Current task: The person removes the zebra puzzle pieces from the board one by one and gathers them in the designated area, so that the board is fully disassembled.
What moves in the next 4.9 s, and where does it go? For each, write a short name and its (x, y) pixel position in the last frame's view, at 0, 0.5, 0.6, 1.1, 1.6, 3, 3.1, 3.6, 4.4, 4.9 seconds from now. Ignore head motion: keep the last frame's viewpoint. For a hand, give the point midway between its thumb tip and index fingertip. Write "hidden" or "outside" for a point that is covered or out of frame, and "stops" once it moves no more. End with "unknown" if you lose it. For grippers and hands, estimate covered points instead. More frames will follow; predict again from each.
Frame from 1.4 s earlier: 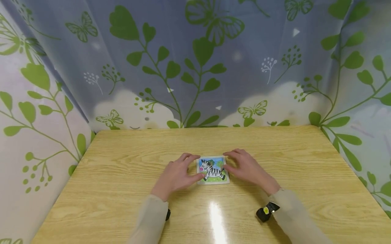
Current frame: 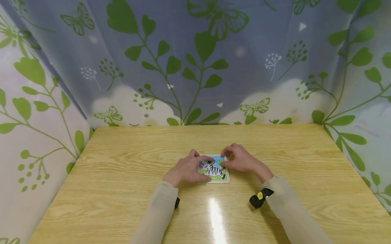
blue and green sky corner puzzle piece: (219, 160) (219, 160) (219, 160) (219, 160) (219, 159) (250, 150) stops
right hand: (220, 159) (220, 159) (220, 159) (220, 159) (220, 157) (249, 148) (250, 148) (246, 148) (227, 164) (222, 168)

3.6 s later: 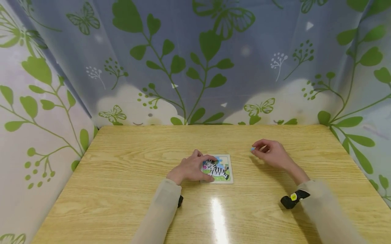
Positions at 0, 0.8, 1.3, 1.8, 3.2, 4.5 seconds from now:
zebra rump and tail puzzle piece: (225, 168) (225, 168) (225, 168) (225, 167) (225, 166) (237, 162)
right hand: (250, 148) (231, 165) (225, 168) (224, 168) (226, 165) (239, 158)

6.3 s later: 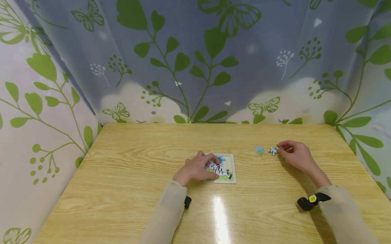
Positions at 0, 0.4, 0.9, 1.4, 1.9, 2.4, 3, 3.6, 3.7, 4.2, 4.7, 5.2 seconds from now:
zebra hind leg and grass puzzle piece: (229, 176) (229, 176) (229, 176) (229, 176) (229, 176) (229, 175) (230, 174) (229, 175) (230, 175) (238, 169) (261, 160) (280, 155)
right hand: (273, 147) (273, 147) (258, 154) (242, 162) (229, 168) (226, 172) (227, 171) (227, 171) (228, 170) (237, 163) (259, 156) (279, 150)

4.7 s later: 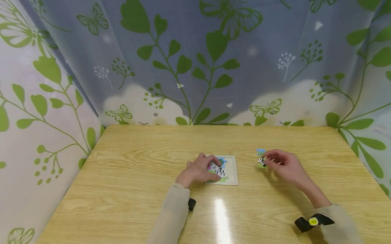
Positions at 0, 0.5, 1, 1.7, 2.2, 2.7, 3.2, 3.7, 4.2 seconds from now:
zebra hind leg and grass puzzle piece: (263, 161) (282, 157) (291, 155) stops
left hand: (219, 169) (219, 170) (219, 169) (219, 169) (218, 168) (213, 161) stops
right hand: (260, 157) (281, 152) (288, 148) (289, 147) (276, 150) (254, 154) (234, 157) (227, 158) (225, 160)

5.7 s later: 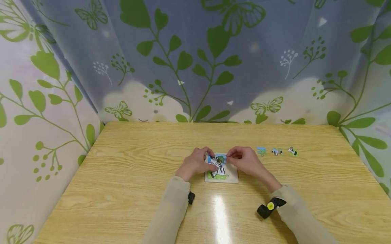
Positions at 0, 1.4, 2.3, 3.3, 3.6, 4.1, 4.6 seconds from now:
blue sky and tree puzzle piece: (221, 159) (261, 163) stops
left hand: (215, 160) (216, 170) stops
right hand: (226, 156) (263, 162) (262, 160) (224, 162) stops

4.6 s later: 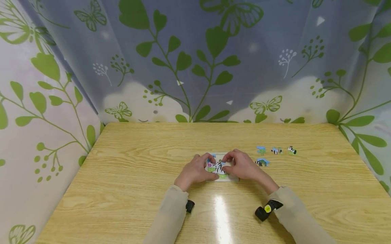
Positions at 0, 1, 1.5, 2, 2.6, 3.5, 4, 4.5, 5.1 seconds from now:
striped zebra body puzzle piece: (220, 166) (220, 166) (220, 166) (221, 166) (228, 161) (271, 163) (280, 163) (280, 163) hidden
right hand: (222, 164) (221, 163) (222, 163) (222, 163) (228, 157) (270, 160) (278, 159) (277, 159) (264, 159)

